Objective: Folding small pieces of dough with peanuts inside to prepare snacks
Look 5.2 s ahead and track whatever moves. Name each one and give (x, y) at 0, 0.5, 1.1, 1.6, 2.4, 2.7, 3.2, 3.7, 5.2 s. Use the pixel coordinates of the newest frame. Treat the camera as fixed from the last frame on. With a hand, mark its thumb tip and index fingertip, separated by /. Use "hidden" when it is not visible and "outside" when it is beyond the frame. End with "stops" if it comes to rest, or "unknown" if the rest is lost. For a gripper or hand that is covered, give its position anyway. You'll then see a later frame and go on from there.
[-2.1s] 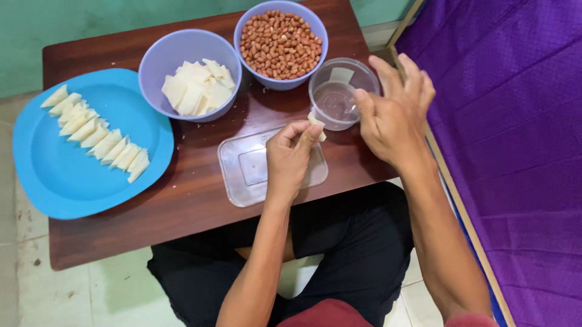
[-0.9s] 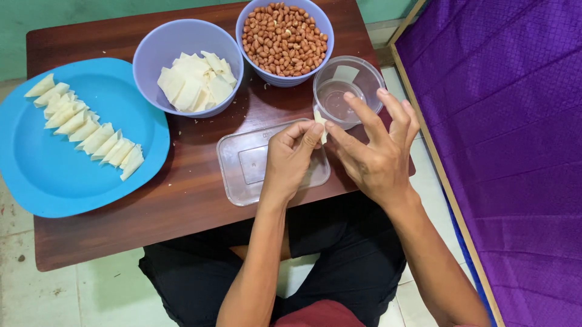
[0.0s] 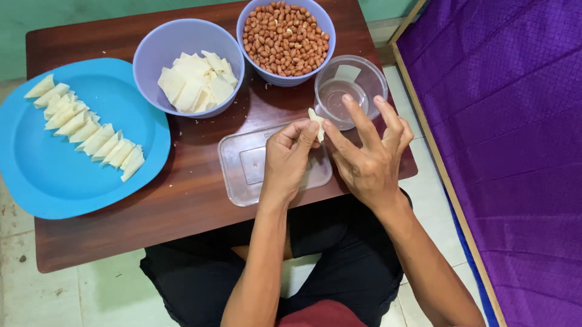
rolled dough piece: (316, 124) (327, 133) (325, 130) (323, 135) (328, 147) (315, 162) (299, 183) (289, 195) (132, 173)
left hand: (317, 126)/(323, 128) (327, 134)/(331, 143) (328, 133)/(329, 131) (331, 140)/(325, 136) (337, 151)/(336, 138) (326, 167)/(322, 154) (303, 187)/(300, 175) (289, 205)/(287, 192) (111, 186)/(114, 185)
right hand: (331, 133)/(323, 119) (339, 134)/(336, 120) (336, 134)/(333, 132) (333, 149)/(329, 138) (336, 156)/(338, 154) (323, 165)/(324, 164) (302, 186)/(302, 183) (293, 194)/(295, 196) (119, 169)/(125, 170)

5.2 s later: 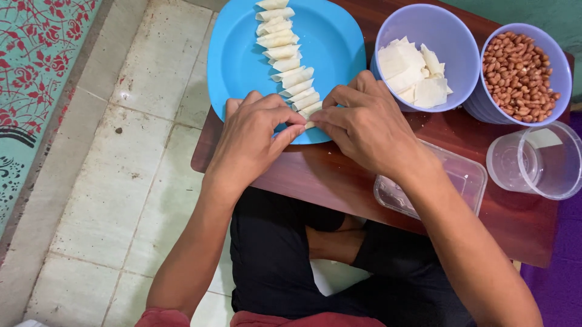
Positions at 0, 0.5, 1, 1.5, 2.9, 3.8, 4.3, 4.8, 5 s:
square dough wrapper: hidden hidden hidden hidden (482, 152) (453, 198) (460, 186) stops
left hand: (300, 129)/(302, 130) (300, 129)/(302, 128) (297, 121)/(299, 122) (377, 132)/(373, 135) (489, 153)/(482, 141) (478, 183)/(440, 196) (462, 171)/(438, 188) (461, 173)/(433, 191) (469, 179)/(437, 201)
right hand: (321, 120)/(322, 123) (323, 118)/(322, 122) (330, 117)/(326, 114) (492, 118)/(495, 161) (490, 155)/(522, 136) (465, 190)/(485, 163) (455, 187)/(486, 155) (467, 186)/(500, 160) (464, 187)/(490, 161)

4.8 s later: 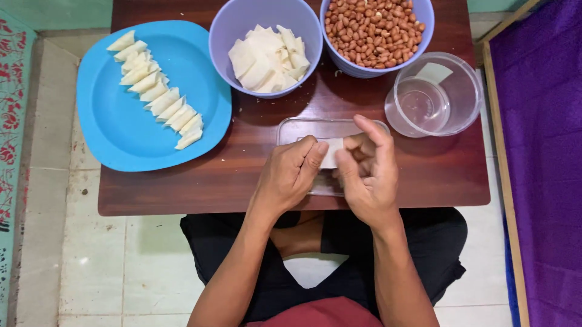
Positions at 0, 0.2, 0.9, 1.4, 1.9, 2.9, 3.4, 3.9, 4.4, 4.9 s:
square dough wrapper: (331, 153) (331, 155) (330, 157) (326, 152) (325, 166) (325, 171) (329, 170) (330, 170) (331, 168) (338, 158)
left hand: (322, 143)/(311, 168) (325, 147)/(314, 176) (325, 148)/(321, 161) (325, 153)/(318, 161) (325, 148)/(315, 167) (322, 148)/(316, 163) (325, 151)/(317, 167) (334, 155)/(324, 169) (324, 147)/(316, 169) (332, 155)/(324, 167)
right hand: (342, 152)/(360, 116) (340, 153)/(354, 120) (340, 151)/(366, 117) (338, 153)/(357, 119) (338, 156)/(354, 123) (335, 158)/(348, 122) (343, 153)/(352, 122) (350, 150)/(359, 121) (349, 149)/(367, 118) (360, 147)/(376, 120)

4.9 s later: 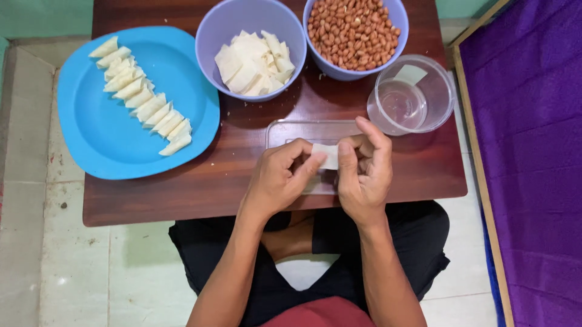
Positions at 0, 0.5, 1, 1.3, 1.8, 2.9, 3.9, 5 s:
square dough wrapper: (326, 156) (317, 164) (324, 160) (322, 155) (320, 167) (321, 159) (316, 151) (323, 158)
left hand: (321, 154)/(313, 165) (314, 151)/(313, 162) (317, 150)/(314, 164) (316, 153)/(310, 166) (320, 151)/(311, 170) (318, 150)/(317, 153) (316, 153)/(314, 156) (320, 160)/(313, 160)
right hand: (346, 145)/(360, 119) (331, 155)/(348, 124) (338, 148)/(360, 116) (339, 149)/(357, 118) (330, 155)/(343, 123) (334, 153)/(353, 121) (331, 151)/(346, 123) (331, 154)/(342, 123)

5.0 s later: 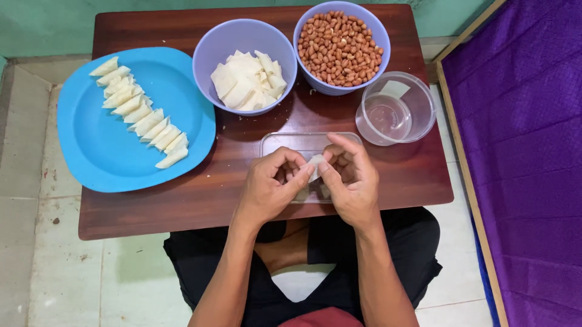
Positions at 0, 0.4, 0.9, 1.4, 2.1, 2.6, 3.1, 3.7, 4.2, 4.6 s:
left hand: (313, 170)/(305, 170) (307, 161)/(304, 163) (314, 166)/(310, 160) (316, 166)/(312, 168) (312, 169)/(305, 170) (313, 172)/(303, 173) (313, 168)/(306, 168) (313, 165)/(308, 172) (308, 163)/(293, 191) (314, 167)/(307, 173)

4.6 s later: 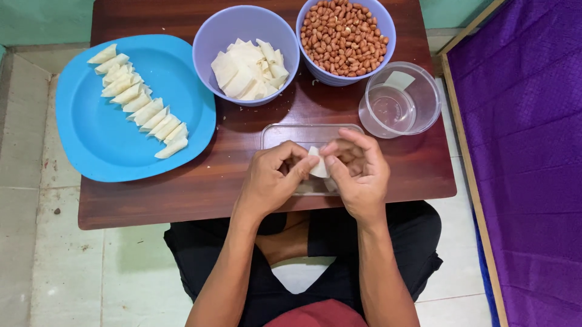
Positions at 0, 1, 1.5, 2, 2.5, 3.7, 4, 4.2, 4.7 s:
square dough wrapper: (317, 163) (308, 155) (312, 154) (307, 163) (304, 154) stops
left hand: (315, 159)/(309, 165) (311, 155)/(300, 129) (302, 147)/(304, 141) (306, 149)/(310, 145) (310, 151)/(308, 146) (311, 158)/(313, 154) stops
right hand: (329, 158)/(344, 129) (323, 154)/(342, 125) (327, 150)/(345, 124) (319, 152)/(329, 119) (319, 154)/(335, 116) (322, 155)/(343, 119) stops

